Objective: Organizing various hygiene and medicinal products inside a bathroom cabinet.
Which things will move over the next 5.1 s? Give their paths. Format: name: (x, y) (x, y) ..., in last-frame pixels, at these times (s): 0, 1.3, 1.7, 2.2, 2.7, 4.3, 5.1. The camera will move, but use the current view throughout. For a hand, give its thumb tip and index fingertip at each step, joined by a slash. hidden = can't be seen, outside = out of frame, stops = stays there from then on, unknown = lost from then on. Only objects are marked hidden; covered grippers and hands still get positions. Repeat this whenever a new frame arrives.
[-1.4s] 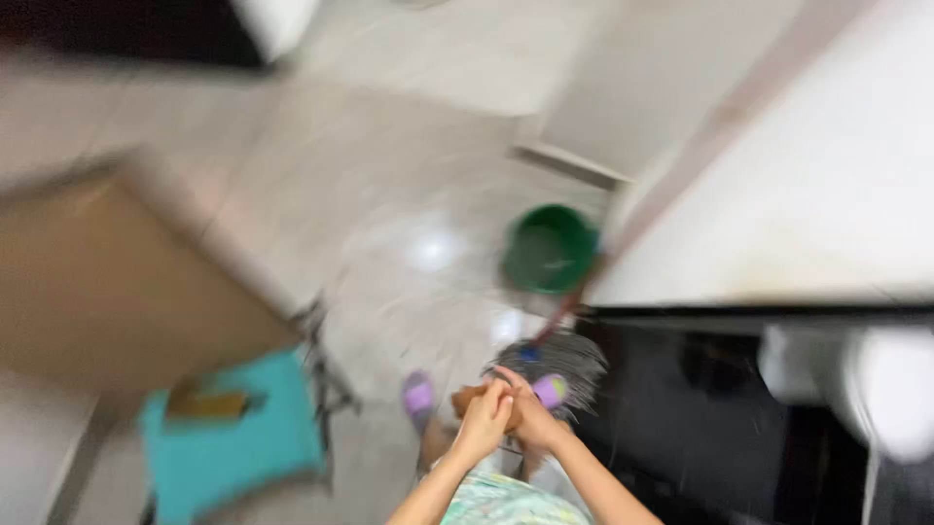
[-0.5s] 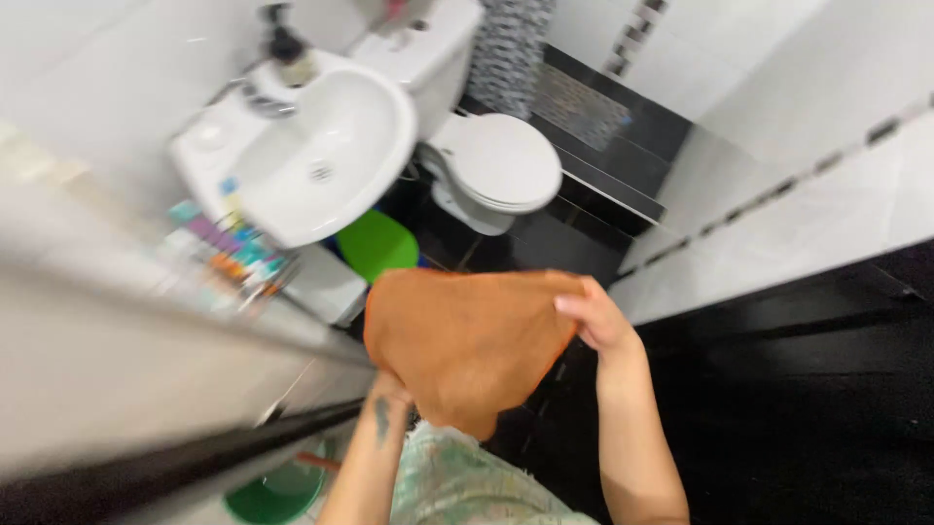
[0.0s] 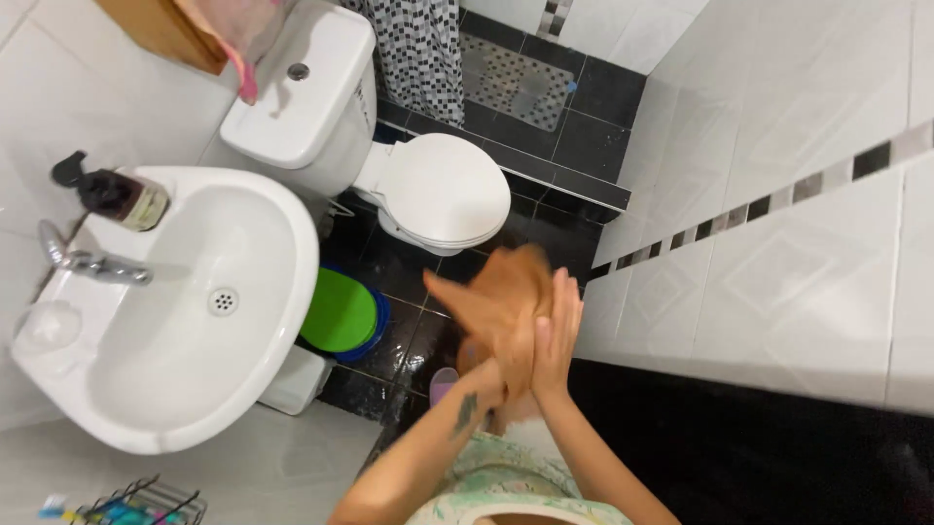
orange cleaning cloth: (499, 309) (418, 75) outside outside outside outside outside
left hand: (464, 305)/(485, 277) (412, 74)/(404, 72) outside outside unknown
right hand: (534, 318)/(550, 278) (444, 36)/(401, 54) outside outside outside outside outside

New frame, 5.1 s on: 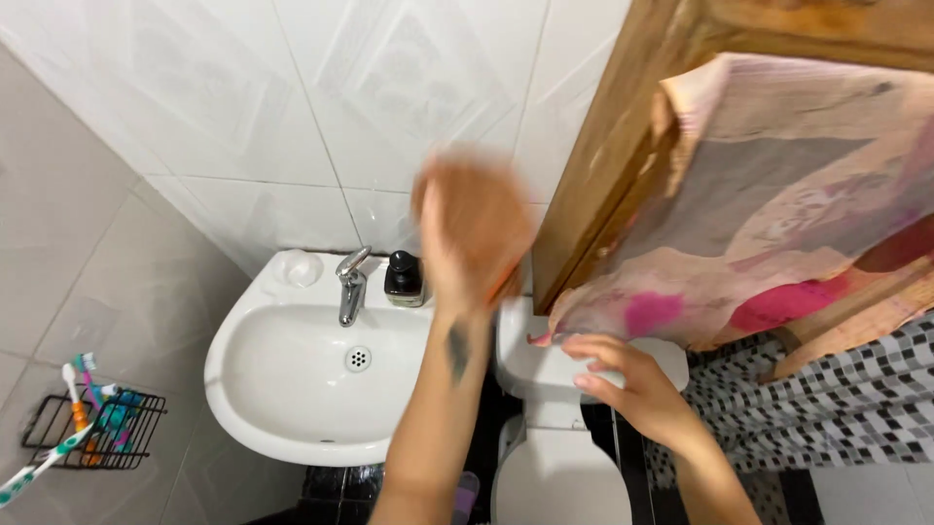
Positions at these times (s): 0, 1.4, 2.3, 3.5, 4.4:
orange cleaning cloth: (479, 222) (497, 237) outside (457, 371) (495, 280)
fabric-draped cabinet door: (781, 204) (781, 204) (781, 204) (695, 216) (699, 303)
left hand: (435, 185)/(472, 188) (515, 239)/(513, 225) (641, 499)/(643, 493) (455, 302)/(456, 287) (513, 246)/(501, 218)
right hand: (581, 380)/(572, 352) (529, 444)/(528, 427) outside/(645, 512) (522, 247)/(555, 218) (581, 389)/(601, 385)

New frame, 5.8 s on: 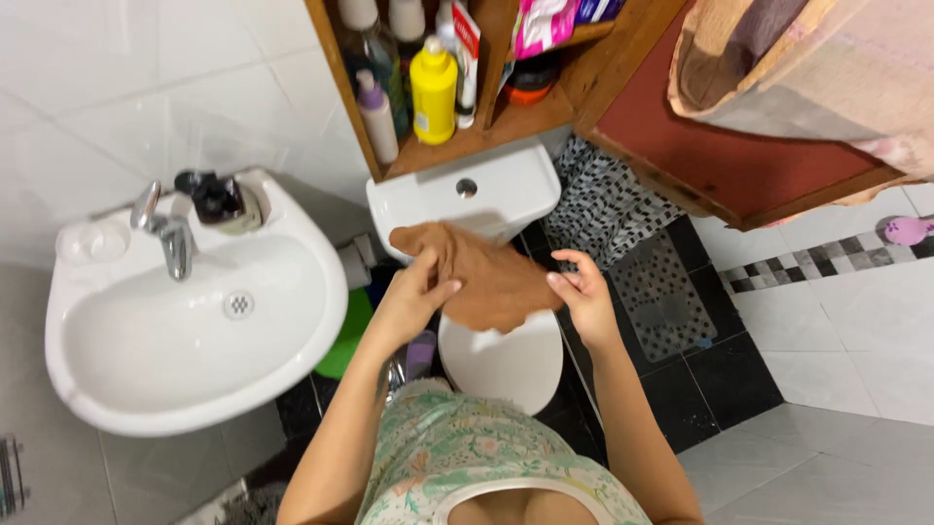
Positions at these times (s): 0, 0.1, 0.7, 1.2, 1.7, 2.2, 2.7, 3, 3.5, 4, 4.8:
orange cleaning cloth: (485, 280) (487, 290) (501, 264) (494, 304) (565, 319) (590, 294) (586, 290) (590, 292) (601, 260) (532, 104) (527, 115)
orange jar with black lid: (531, 82) (531, 82) (531, 82) (531, 82) (531, 82) (531, 82) outside outside (688, 9) (514, 212) (501, 206)
left hand: (458, 283)/(442, 268) (456, 282)/(431, 274) (452, 285)/(447, 271) (470, 261)/(490, 263) (583, 245)/(576, 223) (553, 116)/(524, 95) (573, 114)/(523, 77) (562, 119)/(527, 86) (576, 159)/(537, 95) (505, 263)/(476, 197) (493, 254)/(462, 195)
right hand: (551, 278)/(553, 257) (565, 274)/(564, 251) (576, 274)/(584, 266) (504, 316)/(502, 306) (573, 280)/(541, 263) (630, 274)/(578, 249) (630, 271)/(579, 249) (634, 274)/(581, 250) (644, 246)/(599, 216) (538, 95)/(551, 71) (504, 117)/(505, 116)

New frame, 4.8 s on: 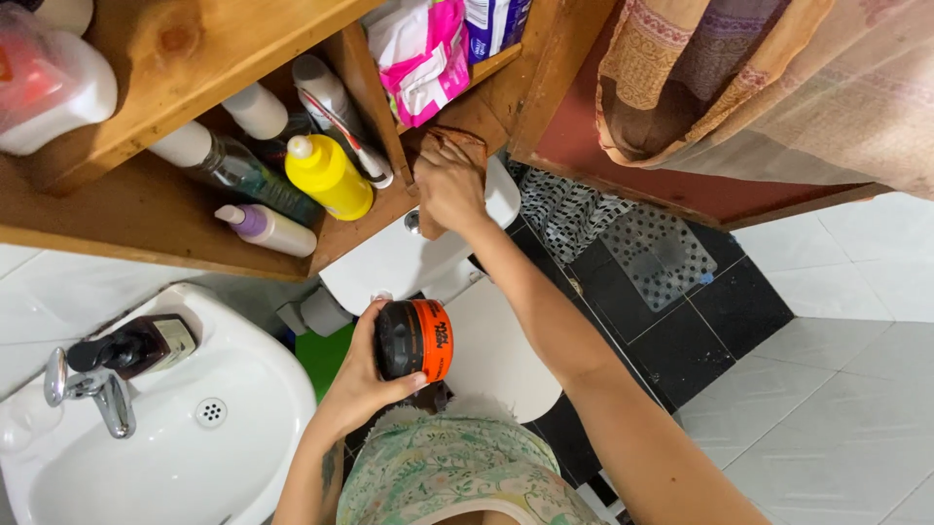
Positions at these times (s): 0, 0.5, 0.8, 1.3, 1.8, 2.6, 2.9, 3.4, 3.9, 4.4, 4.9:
orange cleaning cloth: (450, 168) (464, 243) (441, 327) (372, 357) (372, 357) (356, 399) (359, 404) (390, 439) (429, 429) (436, 391) (436, 387)
orange jar with black lid: (413, 340) (395, 347) (371, 343) (218, 374) (221, 370) (151, 449) (156, 453) (280, 460) (424, 424) (449, 375) (438, 194)
small white dropper bottle: hidden hidden hidden hidden (396, 148) outside outside hidden hidden hidden hidden
blue toothpaste tube: hidden hidden (419, 371) (327, 372) (335, 374) (316, 405) (319, 406) (376, 437) (402, 386) (408, 351) (401, 360)
small white cap: hidden hidden hidden hidden hidden hidden hidden hidden (371, 340) (388, 320) (382, 333)
left hand: (423, 381)/(381, 299) (408, 383)/(377, 298) (371, 375)/(381, 300) (228, 396)/(279, 304) (245, 385)/(294, 309) (206, 421)/(270, 317) (212, 420)/(278, 322) (341, 432)/(357, 323) (377, 391)/(388, 330) (369, 349)/(396, 320) (360, 357)/(389, 331)
right hand: (422, 177)/(424, 174) (468, 238)/(459, 219) (449, 302)/(439, 294) (393, 158)/(390, 136) (387, 162)/(393, 131) outside outside (430, 372)/(435, 311) (500, 391)/(474, 328) (532, 338)/(473, 300) (463, 193)/(463, 182)

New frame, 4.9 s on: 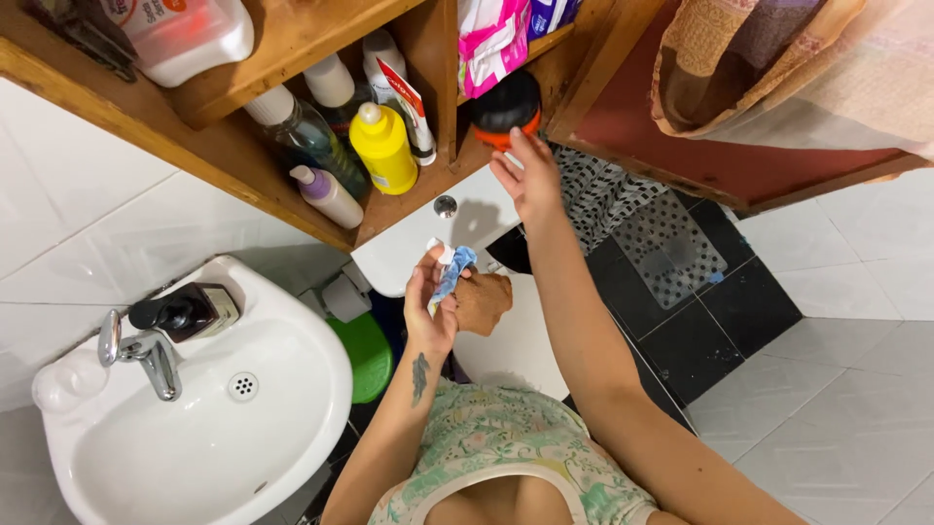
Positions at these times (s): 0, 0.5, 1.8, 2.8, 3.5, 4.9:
orange cleaning cloth: (483, 300) (496, 294) (477, 276) (415, 258) (455, 306) (447, 282)
blue toothpaste tube: (452, 274) (462, 265) (514, 236) (521, 280) (499, 293) (480, 322)
small white cap: (436, 248) (449, 239) (450, 232) (472, 268) (451, 270) (448, 298)
left hand: (416, 267)/(442, 249) (427, 259)/(454, 238) (442, 247)/(441, 251) (467, 277)/(470, 257) (454, 280)/(450, 271) (458, 302)/(444, 291)
right hand: (515, 128)/(512, 123) (506, 231)/(508, 190) (532, 271)/(548, 239) (572, 294)/(562, 286) (516, 335)/(526, 290) (491, 310)/(487, 295)

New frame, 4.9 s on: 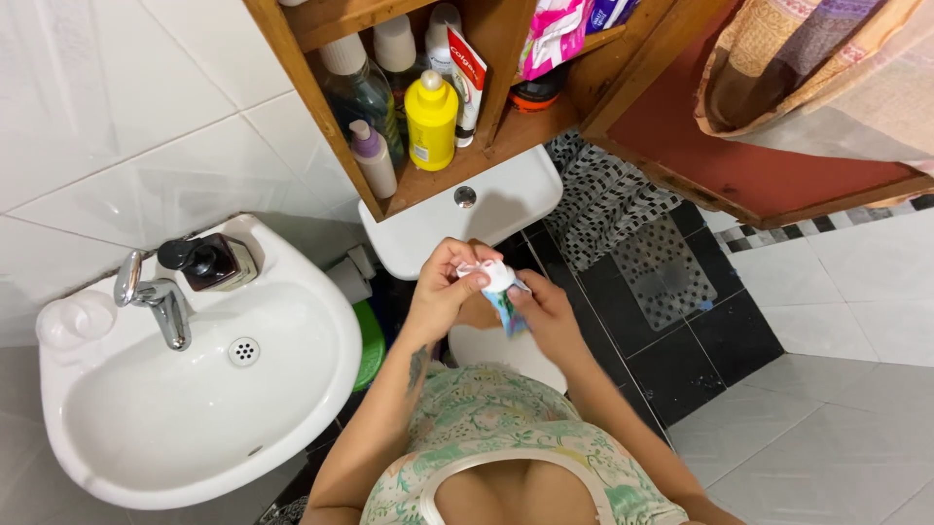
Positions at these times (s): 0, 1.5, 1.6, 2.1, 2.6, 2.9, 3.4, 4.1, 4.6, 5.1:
orange cleaning cloth: (476, 255) (467, 297) (457, 288) (456, 285) (464, 285) (459, 287) (459, 287) (457, 282) stops
blue toothpaste tube: (504, 298) (521, 212) (514, 149) (512, 120) (510, 127) (516, 122) (524, 93) hidden hidden hidden
small white cap: (476, 271) (511, 177) (499, 111) hidden hidden hidden hidden hidden hidden hidden
left hand: (486, 275)/(472, 265) (433, 256)/(450, 255) (427, 256)/(439, 260) (407, 257)/(424, 258) (417, 252)/(431, 255) (413, 256)/(427, 258) (410, 254)/(425, 256) stops
right hand: (513, 288)/(506, 275) (524, 213)/(521, 205) (514, 157)/(515, 140) (536, 117)/(543, 102) (514, 141)/(514, 135) (520, 125)/(522, 116) (536, 107)/(537, 98) (511, 72)/(511, 68) (514, 80)/(517, 77) (508, 60)/(511, 57)

